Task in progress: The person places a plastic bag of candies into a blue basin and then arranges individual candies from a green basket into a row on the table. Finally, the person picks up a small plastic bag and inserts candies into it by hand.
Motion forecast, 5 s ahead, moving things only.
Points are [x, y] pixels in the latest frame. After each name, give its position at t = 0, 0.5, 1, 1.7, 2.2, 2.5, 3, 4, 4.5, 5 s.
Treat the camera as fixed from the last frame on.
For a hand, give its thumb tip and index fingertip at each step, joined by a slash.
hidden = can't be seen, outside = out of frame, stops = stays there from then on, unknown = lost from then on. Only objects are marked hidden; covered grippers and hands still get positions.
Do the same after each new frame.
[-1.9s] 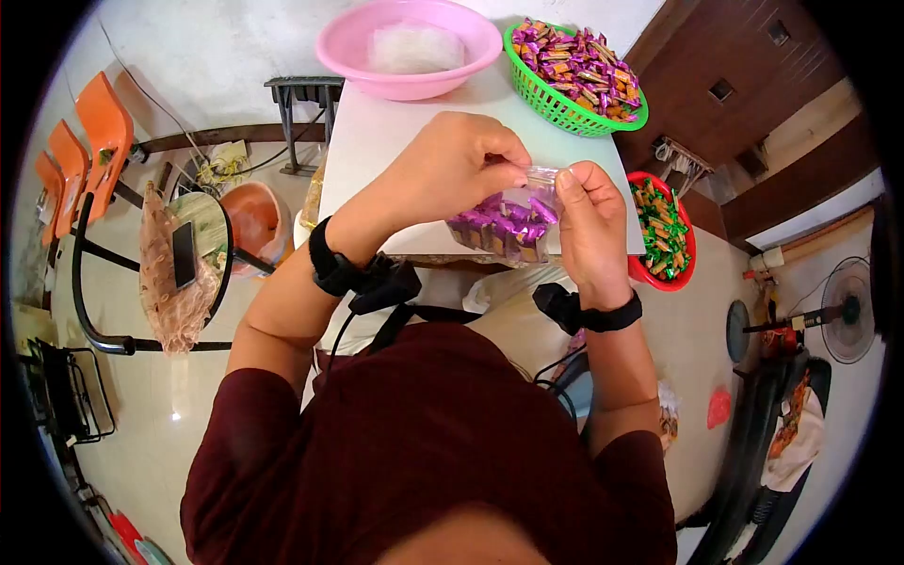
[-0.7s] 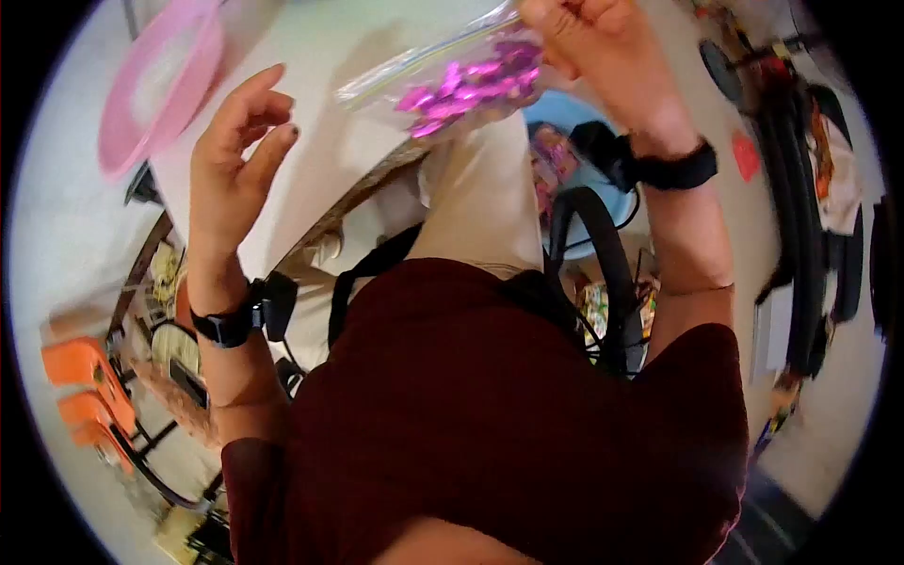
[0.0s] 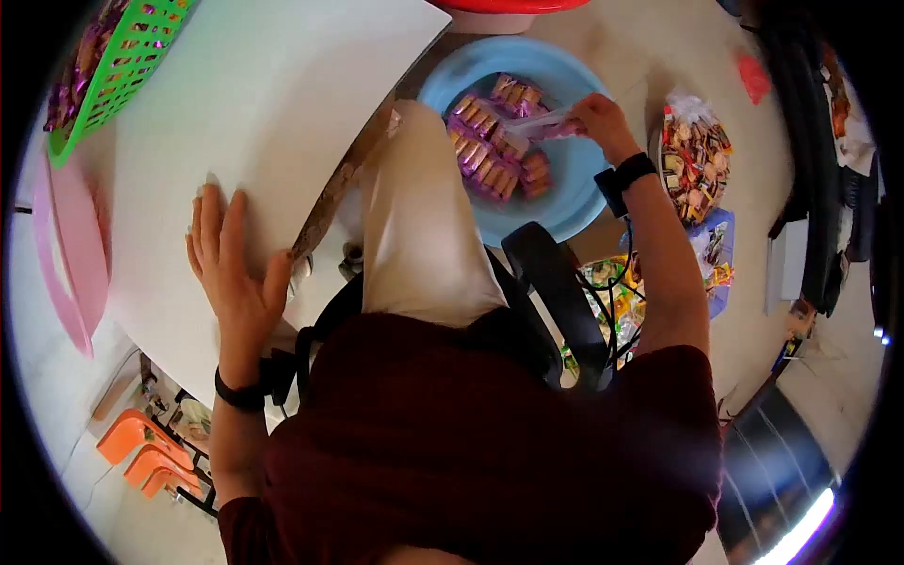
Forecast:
clear zip bag of purple candies: [544, 127] [492, 101] [503, 104] [484, 98] [480, 106] [478, 105] hidden hidden [479, 109] [479, 109]
left hand: [270, 247]/[236, 192] [278, 238]/[237, 181] [284, 237]/[236, 184] [288, 242]/[234, 188] [286, 239]/[234, 184] [285, 240]/[234, 185] [287, 237]/[235, 182] [203, 293]/[165, 254] [313, 254]/[295, 172] [324, 228]/[305, 163]
right hand: [575, 104]/[573, 111] [486, 126]/[488, 122] [509, 104]/[521, 101] [492, 106]/[503, 105] [500, 110]/[511, 110] [504, 110]/[512, 104] [531, 135]/[535, 132] outside [573, 115]/[579, 116] [549, 153]/[545, 133]

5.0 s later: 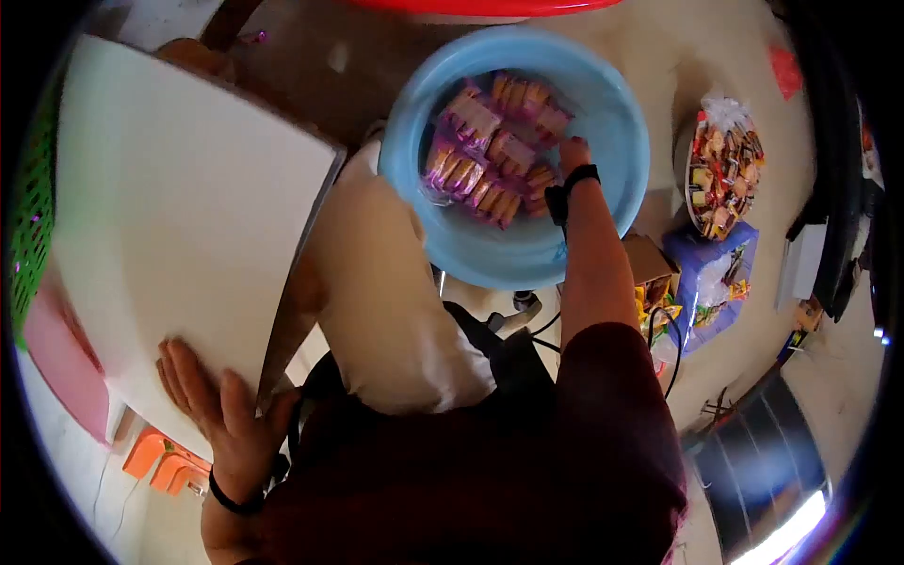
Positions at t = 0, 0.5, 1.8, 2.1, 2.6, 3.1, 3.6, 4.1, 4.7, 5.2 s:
left hand: [280, 383]/[226, 364] [283, 386]/[208, 351] [275, 376]/[222, 353] [270, 371]/[230, 342] [295, 403]/[229, 394] [157, 403]/[128, 388] [138, 404]/[123, 399] [137, 409]/[120, 399] stops
right hand: [559, 161]/[555, 136] [547, 146]/[553, 144] [501, 136]/[501, 119] [531, 132]/[528, 117] [539, 268]/[544, 201] unknown

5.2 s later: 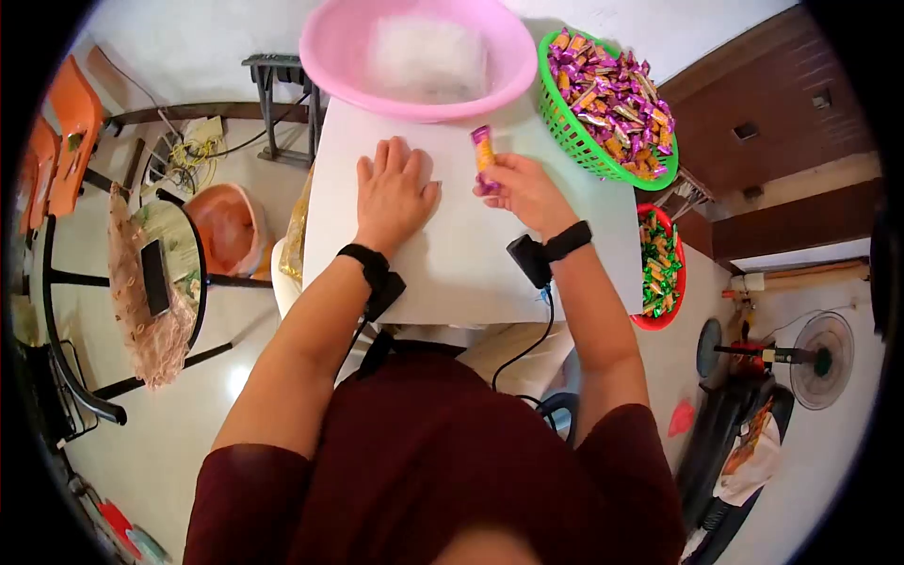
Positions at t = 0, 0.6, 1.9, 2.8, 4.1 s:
purple and orange wrapped candy: [483, 158] [453, 189] stops
purple and orange wrapped candy: hidden hidden [519, 146] [473, 191] [473, 191]
right hand: [486, 166]/[480, 167] [552, 140]/[553, 140] [546, 156]/[545, 159] [652, 135]/[646, 142] [586, 127]/[579, 107]

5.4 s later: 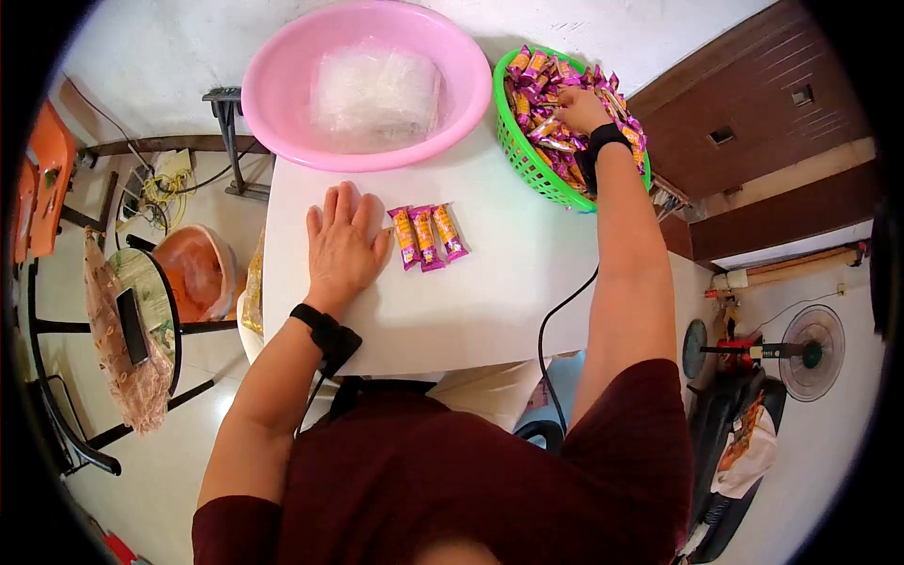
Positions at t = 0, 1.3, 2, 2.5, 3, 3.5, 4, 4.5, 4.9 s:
purple and orange wrapped candy: [404, 237] [404, 237] [404, 237] [371, 226] stops
purple and orange wrapped candy: [425, 237] [425, 237] [425, 237] [385, 224] stops
purple and orange wrapped candy: [448, 232] [448, 232] [448, 232] [405, 224] stops
purple and orange wrapped candy: hidden [510, 247] [477, 223] [424, 225] stops
purple and orange wrapped candy: hidden hidden hidden hidden hidden hidden [564, 173] [466, 231] [466, 223]
right hand: [554, 113]/[558, 103] [530, 240]/[524, 236] [479, 237]/[483, 219] [427, 228]/[437, 212] [616, 160]/[611, 147] [601, 155]/[592, 140] [577, 186]/[578, 159] [484, 225]/[470, 208] [479, 225]/[480, 202]

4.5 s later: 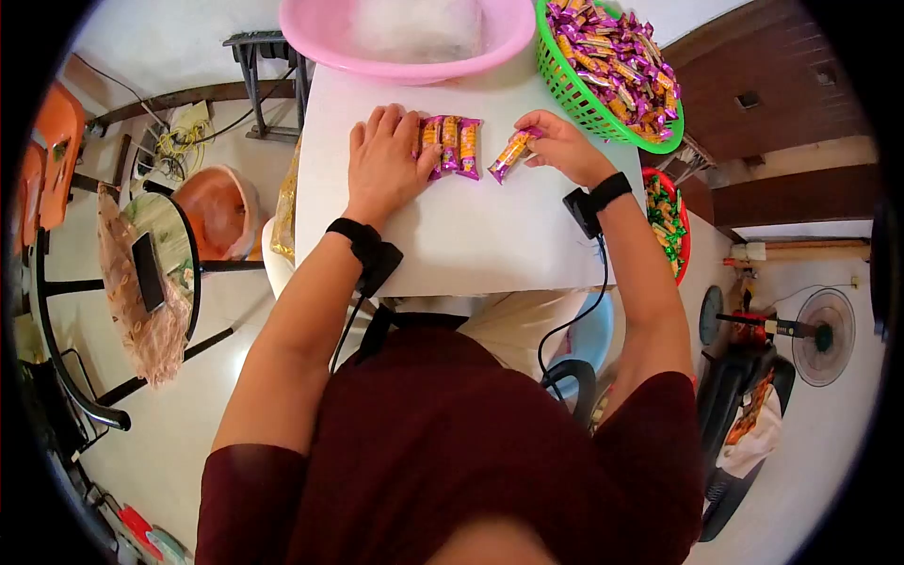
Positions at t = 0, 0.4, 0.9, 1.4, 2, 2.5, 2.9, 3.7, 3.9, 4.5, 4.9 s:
purple and orange wrapped candy: [510, 154] [508, 149] [470, 143] stops
purple and orange wrapped candy: hidden hidden hidden hidden hidden [577, 116] [499, 156] [510, 149] [489, 141] stops
right hand: [531, 145]/[516, 129] [524, 148]/[523, 126] [477, 146]/[477, 119] [678, 112]/[683, 107] [667, 97]/[673, 92] [601, 144]/[600, 133] [552, 148]/[549, 138] [512, 142]/[509, 135] [492, 141]/[489, 133] [656, 63]/[657, 58] [641, 56]/[649, 41]

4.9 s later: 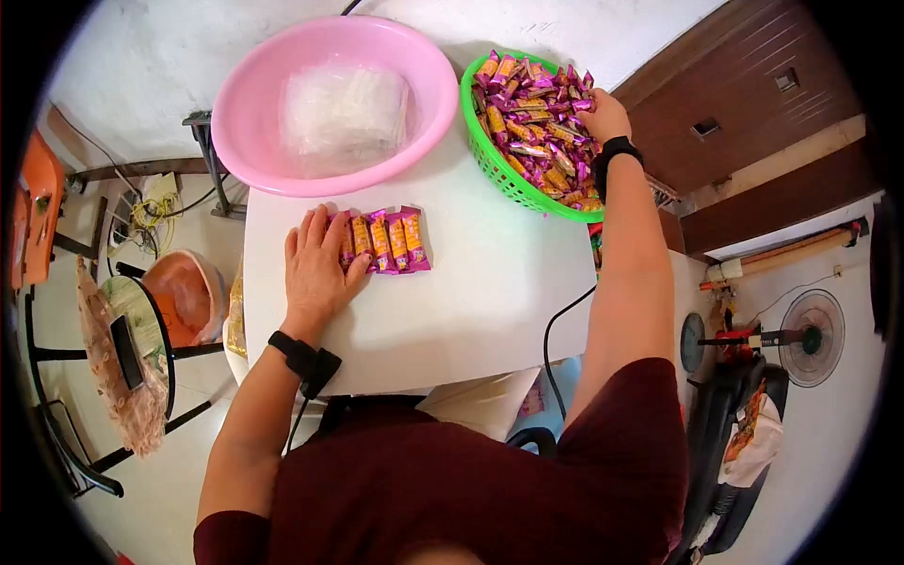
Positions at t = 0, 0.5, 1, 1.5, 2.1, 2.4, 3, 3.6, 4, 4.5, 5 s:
purple and orange wrapped candy: hidden [548, 159] [477, 253] [463, 253] [445, 246] [436, 242] stops
purple and orange wrapped candy: hidden hidden hidden hidden hidden hidden hidden [564, 166] [489, 222] [469, 244] [460, 234]
left hand: [363, 258]/[340, 215] [363, 256]/[342, 216] [363, 258]/[344, 219] [361, 255]/[338, 214] [326, 236]/[311, 207] [333, 239]/[317, 207] unknown
right hand: [579, 112]/[588, 93] [564, 174]/[574, 161] [497, 253]/[487, 241] [464, 244]/[464, 222] [409, 266]/[400, 244] [485, 212]/[492, 181] [596, 149]/[603, 134] [593, 179]/[574, 166] [494, 241]/[489, 221] [482, 260]/[487, 219] [460, 249]/[466, 224]

